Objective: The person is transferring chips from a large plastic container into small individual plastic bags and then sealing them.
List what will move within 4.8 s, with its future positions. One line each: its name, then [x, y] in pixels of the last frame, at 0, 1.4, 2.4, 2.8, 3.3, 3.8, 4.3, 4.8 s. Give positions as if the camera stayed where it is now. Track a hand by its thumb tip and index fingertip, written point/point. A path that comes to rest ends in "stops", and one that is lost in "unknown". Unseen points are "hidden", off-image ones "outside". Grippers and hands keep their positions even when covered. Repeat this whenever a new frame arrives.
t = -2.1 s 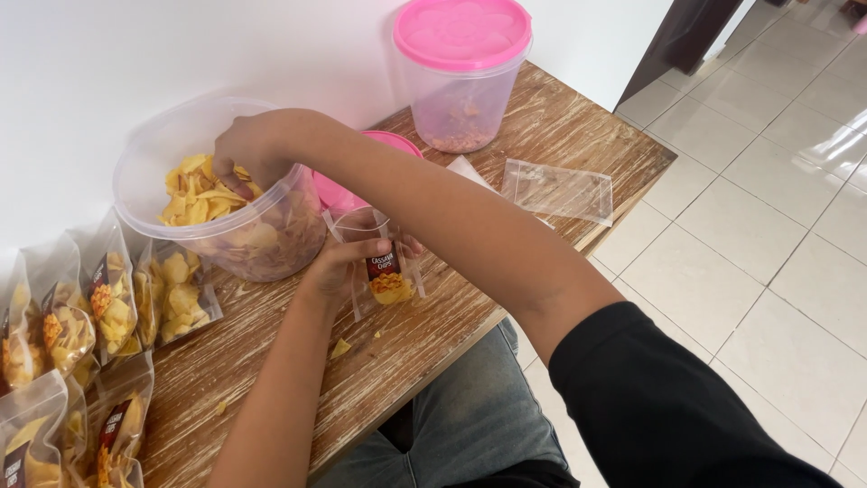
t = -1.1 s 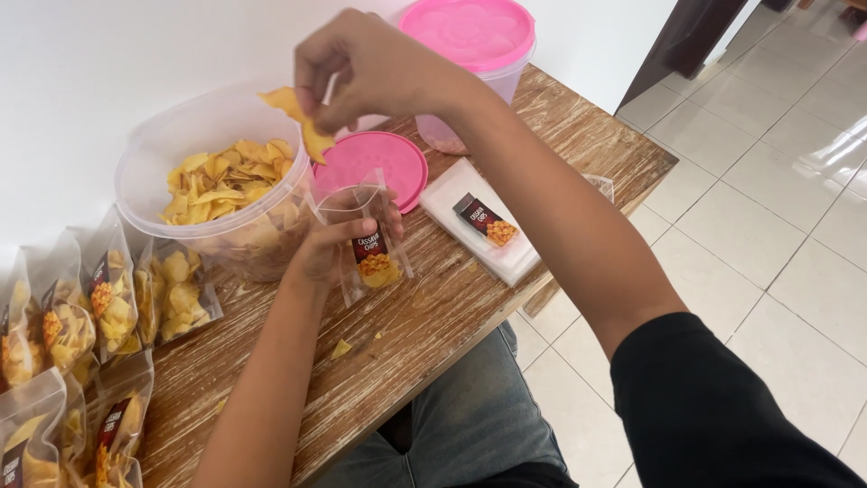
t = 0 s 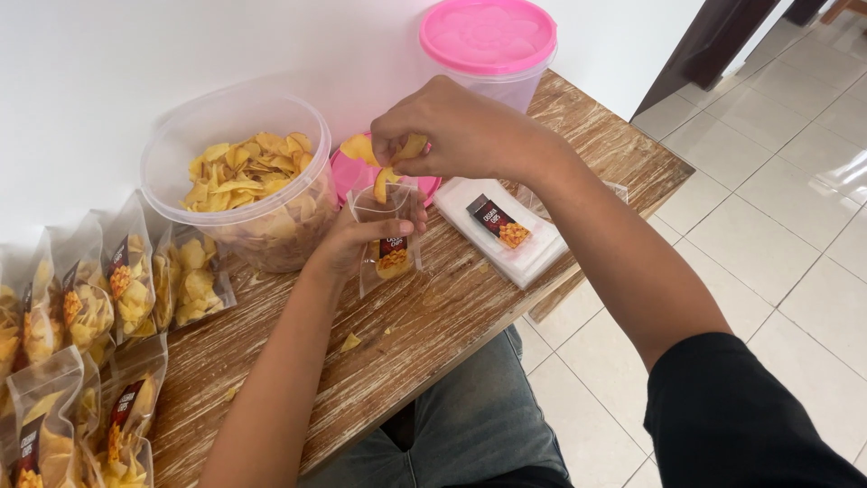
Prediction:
clear cassava chips bag: [389, 243] [395, 244] [377, 247] [364, 246] [366, 251] [371, 251] [383, 258] [390, 258]
pinch of yellow cassava chips: [379, 159] [378, 186] [374, 225] [360, 224] [361, 233] hidden hidden hidden
yellow cassava chip: hidden hidden hidden hidden hidden [356, 210] [378, 215] [382, 217]
left hand: [412, 230]/[421, 205] [425, 255]/[425, 190] [397, 244]/[399, 168] [381, 251]/[399, 159] [392, 264]/[407, 194] [389, 255]/[400, 191] [415, 254]/[408, 191] [409, 252]/[409, 196]
right hand: [393, 170]/[393, 168] [405, 194]/[390, 196] [372, 159]/[368, 159] [381, 224]/[365, 211] [402, 191]/[380, 176] [326, 168]/[327, 165] [302, 163]/[285, 157] [273, 157]/[277, 154]

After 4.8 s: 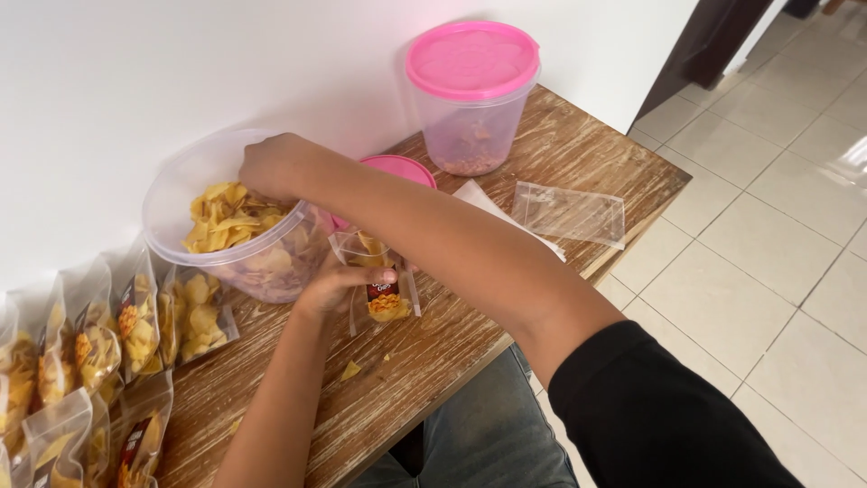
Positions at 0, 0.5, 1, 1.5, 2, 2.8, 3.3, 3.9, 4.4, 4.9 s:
clear cassava chips bag: [381, 286] [388, 269] [391, 259] [401, 264] [400, 261] [402, 267] [398, 264] stops
round yellow cassava chip: hidden [264, 169] [367, 182] [385, 209] [396, 217] hidden hidden hidden hidden hidden
pinch of yellow cassava chips: hidden hidden hidden hidden hidden hidden [259, 200] [363, 179] [378, 210] [384, 224]
left hand: [398, 280]/[398, 224] [409, 263]/[405, 224] [410, 253]/[423, 211] [411, 249]/[430, 202] [400, 244]/[427, 209] [401, 235]/[403, 198] [404, 231]/[411, 200] [403, 255]/[416, 224] [353, 233]/[415, 223] [366, 242]/[419, 228]
right hand: [267, 193]/[271, 189] [261, 164]/[258, 154] [368, 174]/[367, 162] [387, 208]/[369, 193] [310, 181]/[310, 169] [263, 239]/[224, 222] [263, 208]/[239, 207] [352, 184]/[332, 174] [373, 205]/[360, 212] [379, 209]/[386, 217]

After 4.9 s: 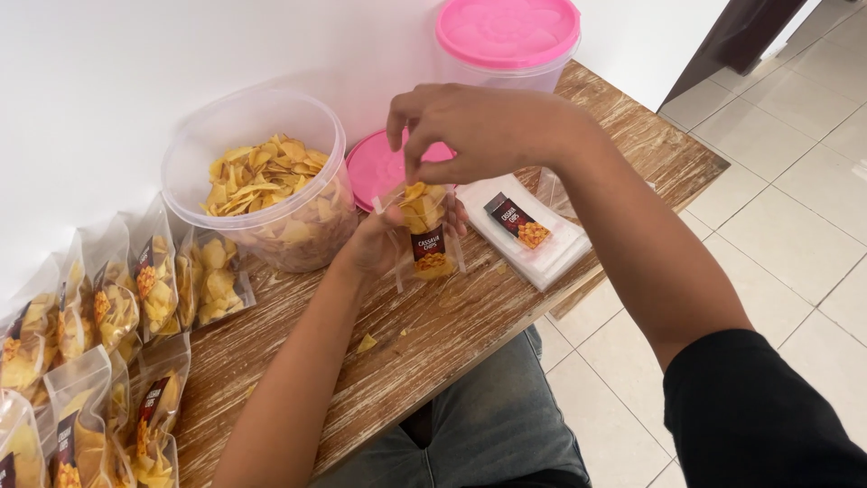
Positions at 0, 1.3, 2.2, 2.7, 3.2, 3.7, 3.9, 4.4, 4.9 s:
clear cassava chips bag: [427, 240] [425, 215] [435, 217] [433, 219] [424, 225] [374, 252] [387, 245] [399, 234] [406, 232]
left hand: [400, 216]/[453, 203] [433, 190]/[424, 162] [392, 176]/[410, 170] [400, 184]/[418, 180] [372, 191]/[395, 185] [359, 213]/[343, 200] [374, 210]/[358, 197] [394, 189]/[387, 188] [398, 184]/[390, 183]
right hand: [415, 181]/[420, 190] [442, 168]/[444, 156] [463, 170]/[460, 158] [452, 172]/[458, 181] [442, 163]/[453, 176] [380, 199]/[382, 195] [389, 198]/[387, 191] [398, 187]/[396, 180] [402, 182]/[403, 175]

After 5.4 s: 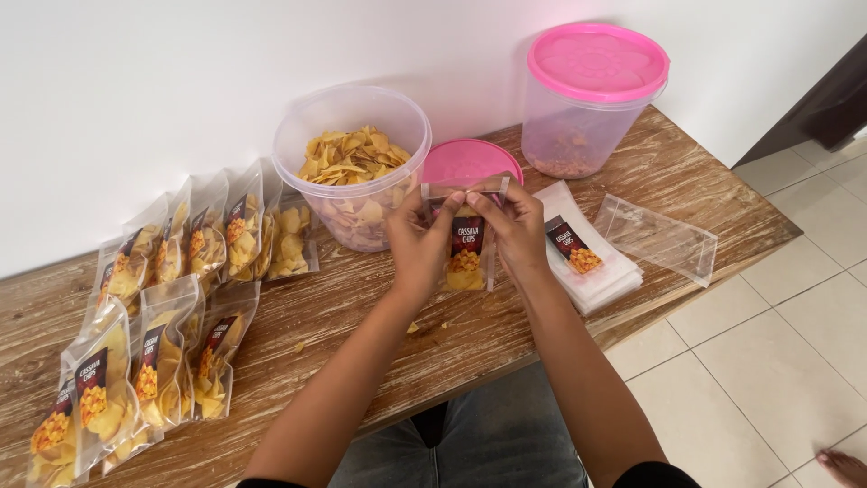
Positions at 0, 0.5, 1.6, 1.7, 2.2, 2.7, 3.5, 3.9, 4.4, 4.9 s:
clear cassava chips bag: [466, 237] [468, 239] [266, 337] [246, 354] outside outside outside stops
clear cassava chips bag: [573, 247] [573, 247] [573, 247] [573, 247] [573, 247] [573, 247] [573, 247] [560, 248] [562, 252] [512, 212]
left hand: [458, 195]/[455, 193] [465, 194]/[461, 186] [211, 288]/[243, 274] [202, 315]/[191, 285] [17, 403]/outside [13, 412]/[6, 393] [197, 275]/[190, 238] [402, 285]/[400, 269] [392, 285]/[392, 274] [369, 281]/[372, 277]
right hand: [465, 196]/[468, 188] [468, 198]/[470, 191] [271, 273]/[273, 267] [256, 277]/[258, 274] [148, 352]/[121, 319] [225, 306]/[209, 295] [413, 148]/[412, 145] [546, 250]/[531, 208] [545, 232]/[535, 198] [551, 182]/[548, 174]

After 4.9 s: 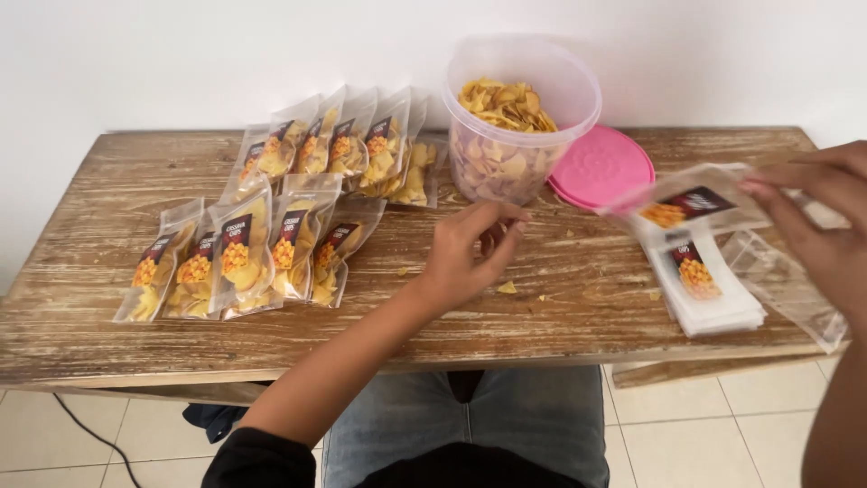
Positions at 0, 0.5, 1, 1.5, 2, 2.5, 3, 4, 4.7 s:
clear cassava chips bag: [684, 206] [488, 212] [493, 218] [499, 218] [496, 198] [474, 182] [497, 204] [474, 180] [471, 177]
left hand: [525, 228]/[527, 225] [501, 212]/[489, 234] [514, 231]/[496, 248] [515, 232]/[503, 249] [501, 221]/[493, 240] [491, 218]/[474, 242] [526, 222]/[504, 163] [516, 188]/[479, 154] [521, 185]/[478, 160]
right hand: [736, 188]/[738, 179] [492, 223]/[492, 208] [502, 253]/[503, 228] [505, 252]/[509, 234] [491, 230]/[506, 226] [495, 225]/[499, 222] [509, 212]/[513, 215] [511, 108]/[485, 90] [517, 75]/[527, 55]

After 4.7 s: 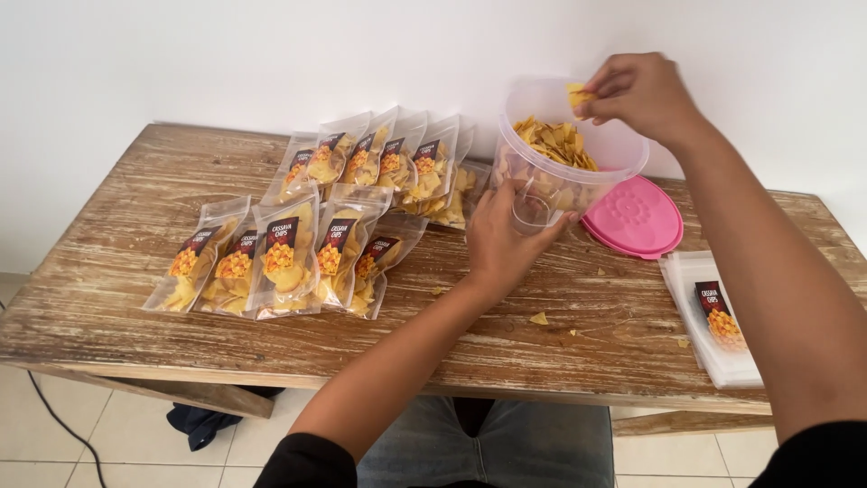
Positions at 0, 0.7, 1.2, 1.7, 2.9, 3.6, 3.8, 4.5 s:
pinch of large yellow cassava chips: hidden hidden hidden hidden [565, 151] [573, 137] [556, 187] [545, 210]
left hand: [576, 221]/[529, 193] [582, 240]/[523, 188] [576, 238]/[518, 186] [576, 238]/[520, 188] [577, 232]/[518, 182] [573, 224]/[507, 175] [571, 227]/[512, 182] [589, 243]/[514, 186]
right hand: [576, 117]/[586, 101] [557, 217]/[553, 205] [564, 150]/[580, 138] [575, 158]/[575, 140] [577, 168]/[553, 141] [575, 145]/[592, 118] [562, 190]/[581, 159] [552, 208]/[536, 186]

